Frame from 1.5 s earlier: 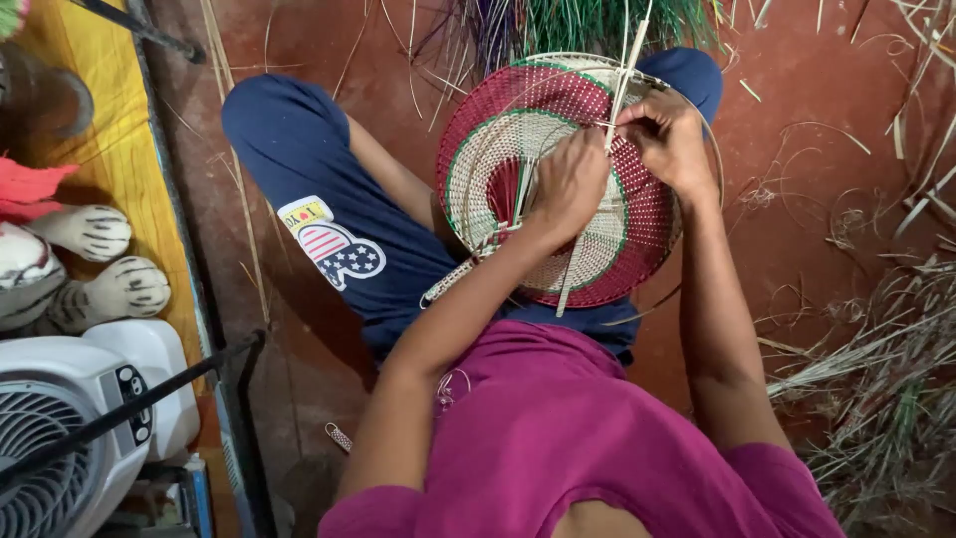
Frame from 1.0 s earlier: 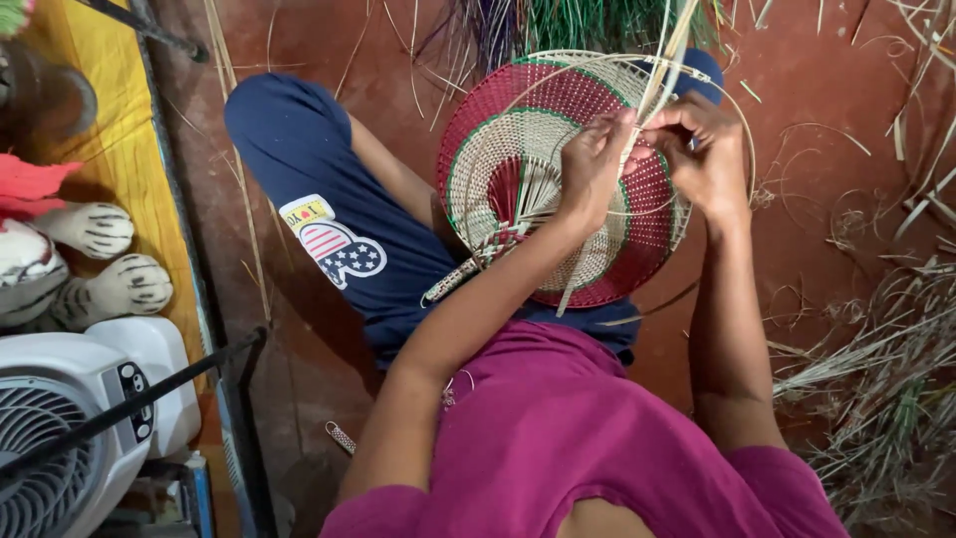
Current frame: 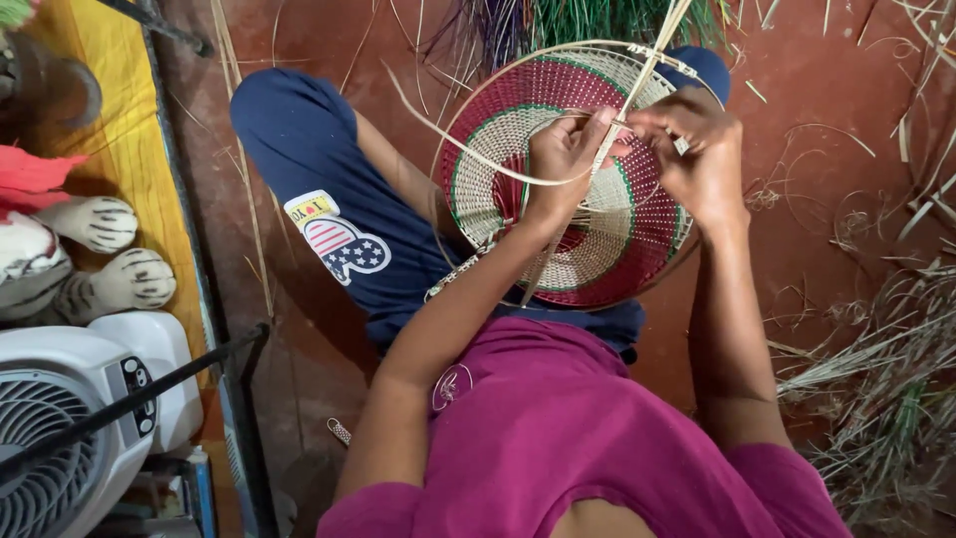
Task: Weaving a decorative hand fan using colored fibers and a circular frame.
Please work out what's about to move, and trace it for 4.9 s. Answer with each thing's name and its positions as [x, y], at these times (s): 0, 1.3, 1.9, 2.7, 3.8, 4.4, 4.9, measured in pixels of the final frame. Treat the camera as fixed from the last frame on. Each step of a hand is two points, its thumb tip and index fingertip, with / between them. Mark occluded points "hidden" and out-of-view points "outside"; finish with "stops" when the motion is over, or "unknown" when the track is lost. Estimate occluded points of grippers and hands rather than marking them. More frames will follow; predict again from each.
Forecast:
bamboo hoop frame with center stick: [587, 176] [587, 171] [587, 174] [584, 175] [583, 173] [563, 148] [562, 160]
thin pale binding strip: [485, 161] [671, 64] [649, 59] [646, 52] [640, 54] [604, 29] [651, 41]
left hand: [609, 121]/[611, 119] [611, 123]/[611, 106] [607, 123]/[604, 105] [609, 132]/[607, 118] [604, 129]/[602, 123] [578, 96]/[582, 97] [601, 119]/[601, 114]
right hand: [651, 136]/[632, 117] [628, 115]/[639, 103] [627, 129]/[631, 120] [634, 136]/[624, 132] [628, 132]/[620, 133] [835, 54]/[819, 53] [619, 103]/[628, 100]

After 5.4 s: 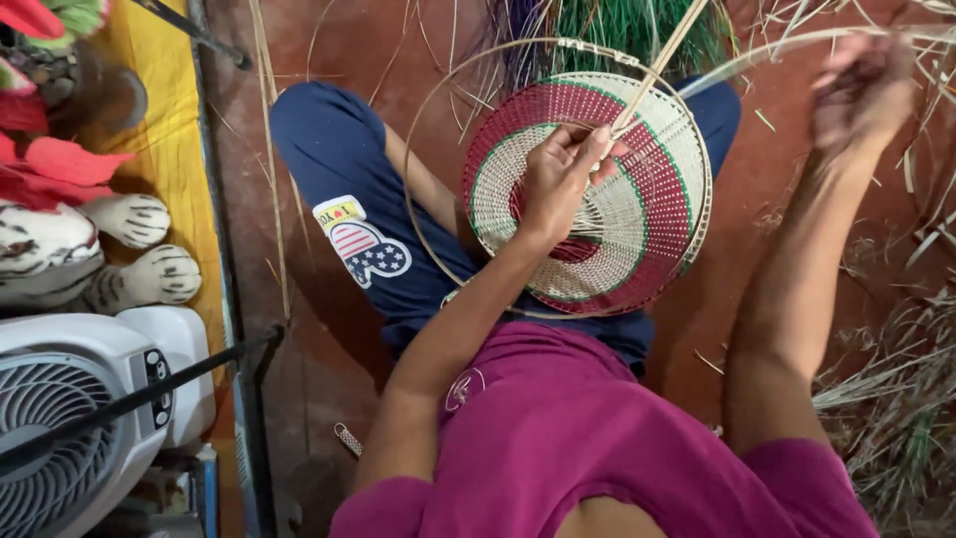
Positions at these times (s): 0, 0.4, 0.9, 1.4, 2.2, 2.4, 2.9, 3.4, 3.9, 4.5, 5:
bamboo hoop frame with center stick: [565, 179] [561, 179] [554, 178] [556, 175] [553, 178] [552, 179] [554, 182] [549, 184] [539, 181] [548, 186] [546, 188]
thin pale binding strip: [754, 57] [653, 58] [627, 120] [587, 99] [667, 94] [739, 59] [581, 229] [724, 102] [629, 174] [613, 138] [662, 158]
left hand: [606, 139]/[608, 137] [610, 148]/[614, 142] [625, 159]/[630, 152] [611, 148]/[608, 127] [596, 131]/[603, 139] [617, 139]/[622, 141] [595, 137]/[599, 122] [572, 140]/[580, 131] [596, 132]/[603, 139] [636, 188]/[639, 185] [648, 181]/[645, 160]
right hand: [910, 38]/[877, 41] [644, 111]/[636, 109] [623, 91]/[623, 108] [622, 125]/[605, 111] [623, 139]/[640, 92] [681, 96]/[663, 121] [609, 160]/[608, 161] [822, 86]/[795, 94] [627, 181]/[617, 142] [606, 132]/[617, 131] [663, 148]/[648, 135]

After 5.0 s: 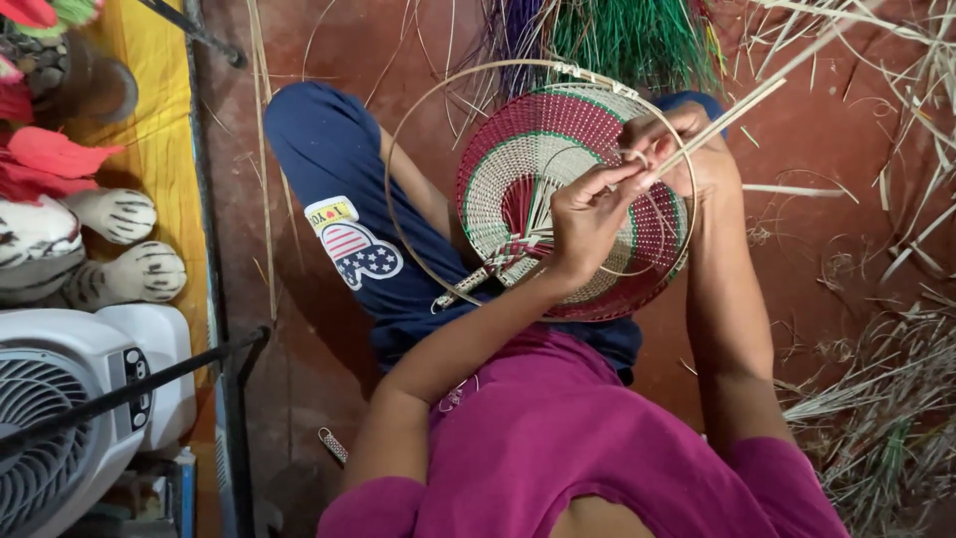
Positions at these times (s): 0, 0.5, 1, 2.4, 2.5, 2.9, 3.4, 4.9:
thin pale binding strip: [657, 167] [719, 181] [696, 101] [595, 183] [599, 181] [728, 225] [706, 144] [634, 172]
left hand: [643, 190]/[641, 169] [626, 171]/[624, 176] [617, 175]/[622, 165] [578, 137]/[571, 134] [582, 133]/[575, 130] [595, 141]/[583, 130] [604, 145]/[592, 138] [609, 155]/[591, 142]
right hand: [658, 158]/[645, 145] [663, 131]/[669, 149] [789, 119]/[797, 138] [587, 188]/[586, 199] [594, 182]/[584, 194] [939, 180]/[867, 122] [620, 119]/[616, 98] [628, 121]/[610, 122]

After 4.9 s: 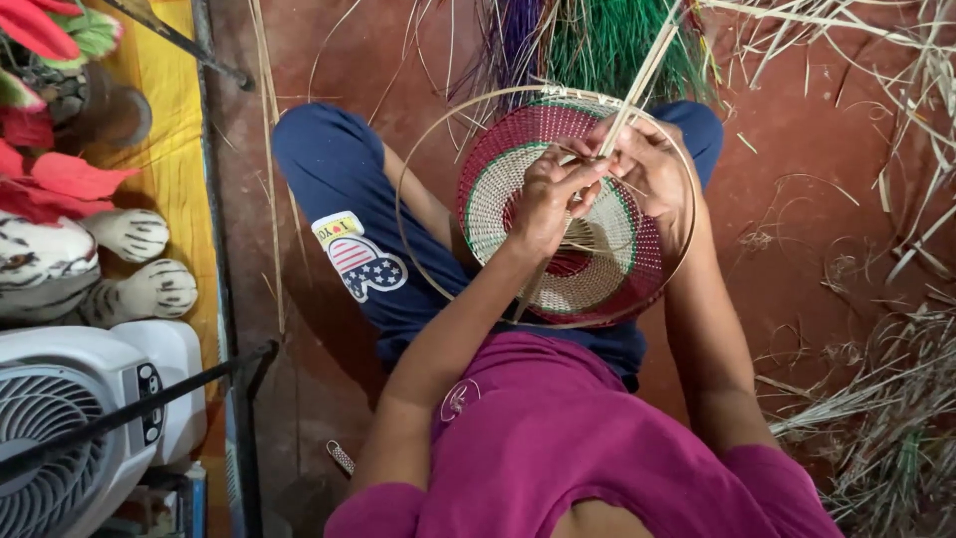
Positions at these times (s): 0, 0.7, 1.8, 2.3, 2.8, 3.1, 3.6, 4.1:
bamboo hoop frame with center stick: [553, 206] [555, 204] [553, 202] [573, 205] [577, 209] [565, 211] [580, 231] [569, 201]
thin pale binding strip: [627, 179] [658, 86] [706, 99] [644, 128] [626, 142] [596, 137] [658, 257] [588, 124]
left hand: [602, 163]/[584, 152] [591, 162]/[597, 153] [582, 153]/[570, 143] [596, 151]/[590, 139] [590, 148]/[590, 133] [590, 149]/[595, 135] [637, 202]/[658, 192] [606, 142]/[604, 133]
right hand: [619, 130]/[603, 132] [612, 131]/[606, 145] [805, 61]/[794, 58] [623, 113]/[612, 128] [638, 126]/[628, 126] [619, 140]/[625, 105] [688, 26]/[680, 29] [707, 120]/[689, 111]

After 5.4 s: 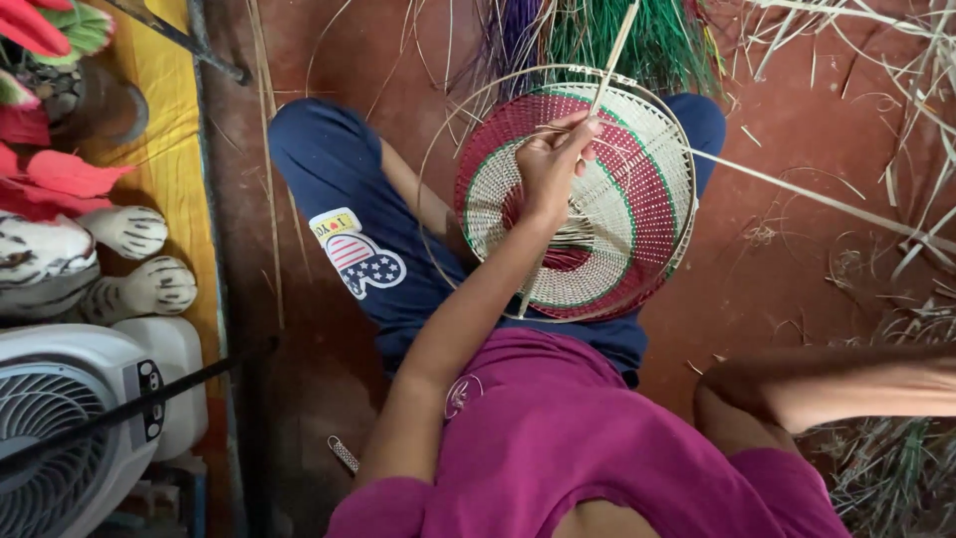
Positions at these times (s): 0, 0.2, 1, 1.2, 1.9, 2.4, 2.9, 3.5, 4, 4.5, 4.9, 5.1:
red and cream woven fan: [575, 202] [575, 202] [575, 202] [575, 202] [575, 202] [575, 202] [575, 202] [575, 202] [575, 202] [604, 203] [609, 213] [609, 213]
bamboo hoop frame with center stick: [560, 194] [560, 195] [558, 196] [561, 196] [566, 202] [571, 198] [585, 209] [573, 208] [564, 205] [534, 156] [600, 146] [615, 151]
thin pale binding strip: [717, 262] [740, 286] [543, 181] [554, 180] [572, 231] [627, 206] [746, 77] [721, 73] [729, 62] [507, 85] [595, 60] [611, 56]
left hand: [594, 126]/[586, 116] [598, 125]/[588, 119] [583, 126]/[595, 133] [590, 129]/[603, 141] [618, 168]/[615, 154] [628, 161]/[622, 152] [639, 179]/[647, 165] [628, 176]/[634, 155] [619, 178]/[623, 155] [526, 82]/[541, 66] [531, 86]/[538, 64] [545, 90]/[539, 63]

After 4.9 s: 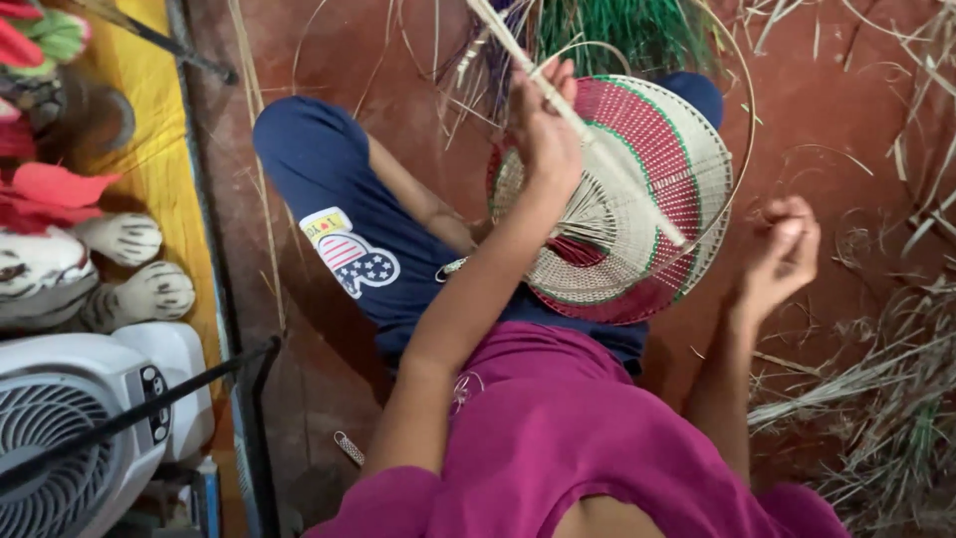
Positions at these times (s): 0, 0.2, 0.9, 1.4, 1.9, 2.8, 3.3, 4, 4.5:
bamboo hoop frame with center stick: [597, 134] [613, 139] [683, 133] [678, 161] [679, 175] [642, 203] [628, 206] [614, 208] [614, 209]
thin pale binding strip: [590, 45] [606, 40] [708, 48] [659, 84] [654, 153] [593, 175] hidden hidden hidden
left hand: [525, 75]/[531, 52] [539, 79]/[532, 51] [500, 127]/[510, 119] [452, 95]/[448, 63] [512, 166]/[514, 170] [504, 255]/[511, 252] [500, 262]/[507, 262] stops
right hand: [788, 218]/[782, 199] [738, 216]/[753, 183] [856, 174]/[854, 159] [834, 170]/[832, 149] [846, 157]/[840, 136] [766, 130]/[751, 115] [745, 158]/[744, 136] [733, 172]/[732, 145] [733, 169]/[733, 152]

